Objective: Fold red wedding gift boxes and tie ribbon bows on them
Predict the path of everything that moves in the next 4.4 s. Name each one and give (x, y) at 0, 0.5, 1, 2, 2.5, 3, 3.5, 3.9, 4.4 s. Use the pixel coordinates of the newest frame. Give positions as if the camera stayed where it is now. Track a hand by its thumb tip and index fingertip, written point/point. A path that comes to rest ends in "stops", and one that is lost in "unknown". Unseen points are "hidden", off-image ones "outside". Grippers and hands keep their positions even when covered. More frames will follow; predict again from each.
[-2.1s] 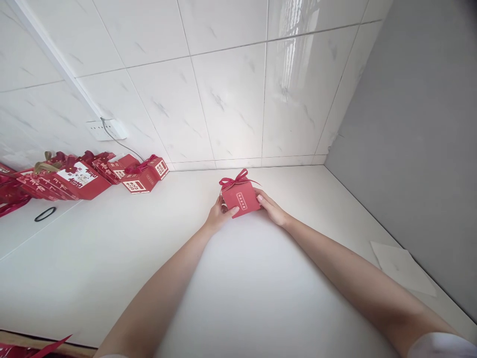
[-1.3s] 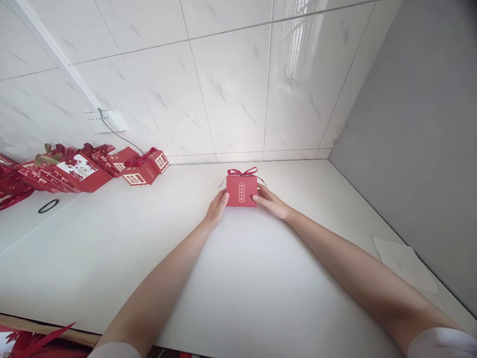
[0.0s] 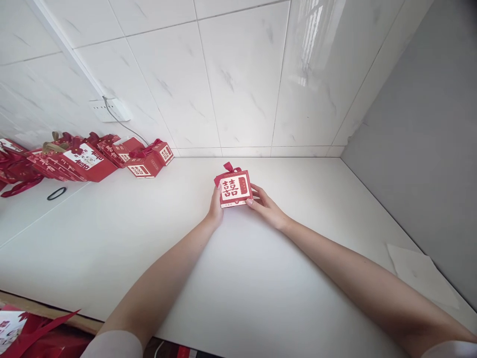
small red gift box with ribbon bow: (235, 189) (235, 189) (250, 180) (240, 186) (239, 187) (240, 186) (240, 187) (243, 188) (240, 183)
left hand: (219, 183)/(231, 182) (219, 182)/(233, 182) (236, 190)/(236, 183) (220, 182)/(244, 194) (221, 181)/(247, 194) (221, 181)/(247, 194) (221, 181)/(247, 195) (238, 198)/(235, 182) (240, 201)/(223, 176)
right hand: (248, 201)/(248, 183) (249, 200)/(249, 185) (253, 197)/(276, 169) (254, 200)/(258, 176) (256, 201)/(256, 179) (256, 201)/(256, 180) (256, 200)/(256, 179) (260, 194)/(257, 180) (250, 207)/(250, 183)

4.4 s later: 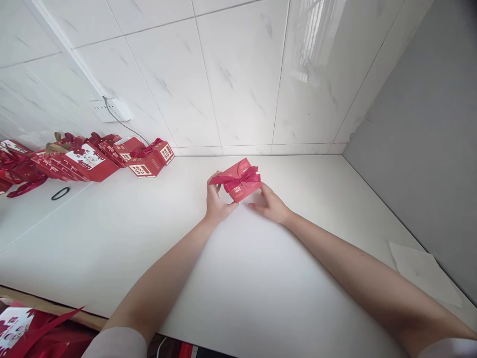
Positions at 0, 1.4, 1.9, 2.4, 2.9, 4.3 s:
small red gift box with ribbon bow: (240, 181) (242, 201) (243, 202) (241, 203) (241, 203) (237, 228)
left hand: (240, 199)/(223, 175) (218, 183)/(230, 177) (231, 187)/(229, 192) (232, 177)/(239, 185) (237, 185)/(237, 200) (230, 193)/(222, 190)
right hand: (250, 205)/(250, 182) (268, 181)/(263, 184) (262, 184)/(261, 182) (262, 193)/(257, 191) (234, 228)/(225, 223) (262, 183)/(251, 186)

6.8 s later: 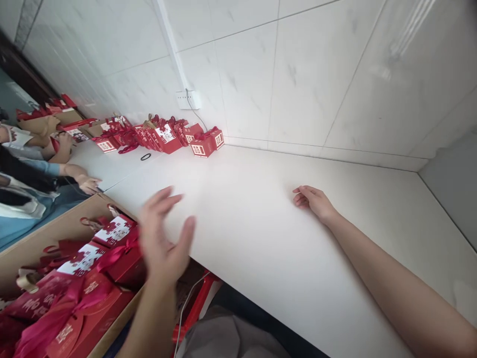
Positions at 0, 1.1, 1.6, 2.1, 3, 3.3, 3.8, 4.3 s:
small red gift box with ribbon bow: (203, 146) (203, 146) (207, 140) (221, 149) (283, 193) stops
left hand: (194, 215)/(183, 192) (210, 149)/(186, 147) (211, 150)/(195, 145) unknown
right hand: (298, 186)/(294, 193) (291, 184)/(289, 191) (290, 182)/(287, 190) (308, 174)/(306, 176) (297, 186)/(294, 182) (300, 178)/(298, 177) (297, 180)/(291, 177) (298, 182)/(287, 182)

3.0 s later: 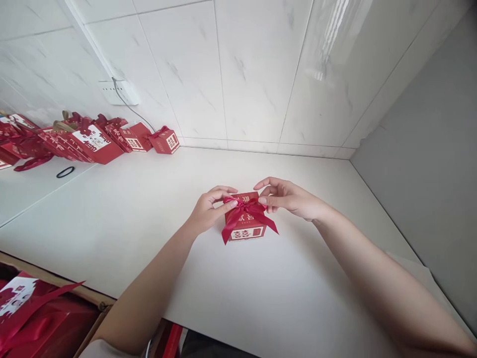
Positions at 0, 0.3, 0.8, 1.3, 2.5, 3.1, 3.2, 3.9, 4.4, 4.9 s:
left hand: (237, 202)/(235, 205) (236, 200)/(231, 207) (234, 206)/(238, 201) (238, 207)/(238, 209) (226, 207)/(227, 206) (234, 208)/(236, 219) (237, 210)/(237, 220) (241, 226)/(239, 226) (235, 212)/(230, 225) (235, 209)/(242, 215)
right hand: (260, 200)/(258, 193) (262, 191)/(260, 187) (260, 193)/(253, 188) (260, 197)/(250, 196) (256, 205)/(246, 199) (255, 201)/(248, 202) (253, 205)/(247, 208) (256, 199)/(252, 195) (266, 233)/(276, 245) (266, 235)/(273, 249)

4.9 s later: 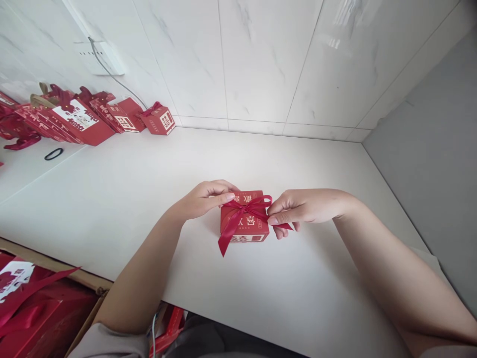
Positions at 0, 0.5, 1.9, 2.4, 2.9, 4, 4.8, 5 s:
left hand: (235, 195)/(242, 202) (239, 203)/(227, 212) (241, 200)/(246, 212) (241, 197)/(249, 206) (231, 196)/(223, 197) (221, 238)/(212, 245) (223, 243)/(213, 252) (225, 241)/(217, 250)
right hand: (269, 224)/(275, 239) (276, 230)/(284, 242) (290, 247)/(294, 246) (274, 212)/(275, 215) (267, 215)/(267, 215) (272, 212)/(279, 219) (267, 209)/(272, 222) (268, 210)/(269, 225)

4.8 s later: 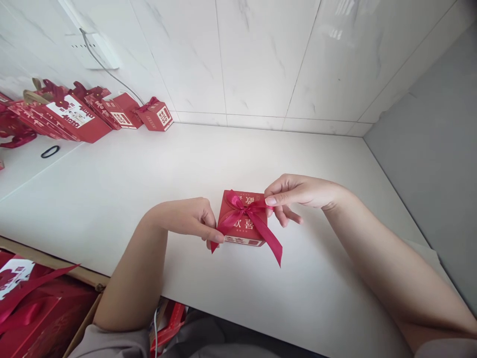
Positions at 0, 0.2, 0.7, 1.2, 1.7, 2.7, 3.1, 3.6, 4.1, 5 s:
left hand: (221, 239)/(212, 248) (224, 237)/(216, 246) (216, 231)/(214, 240) (207, 238)/(199, 245) (225, 228)/(210, 233) (232, 216)/(234, 217) (238, 216)/(227, 226) (240, 217)/(224, 229) (240, 223)/(230, 227) (234, 220)/(221, 229)
right hand: (266, 204)/(271, 218) (267, 206)/(268, 221) (270, 207)/(273, 218) (269, 217)/(272, 225) (261, 216)/(268, 225) (261, 199)/(268, 214) (261, 198)/(272, 212) (260, 209)/(276, 218) (260, 216)/(273, 221) (261, 211)/(282, 213)

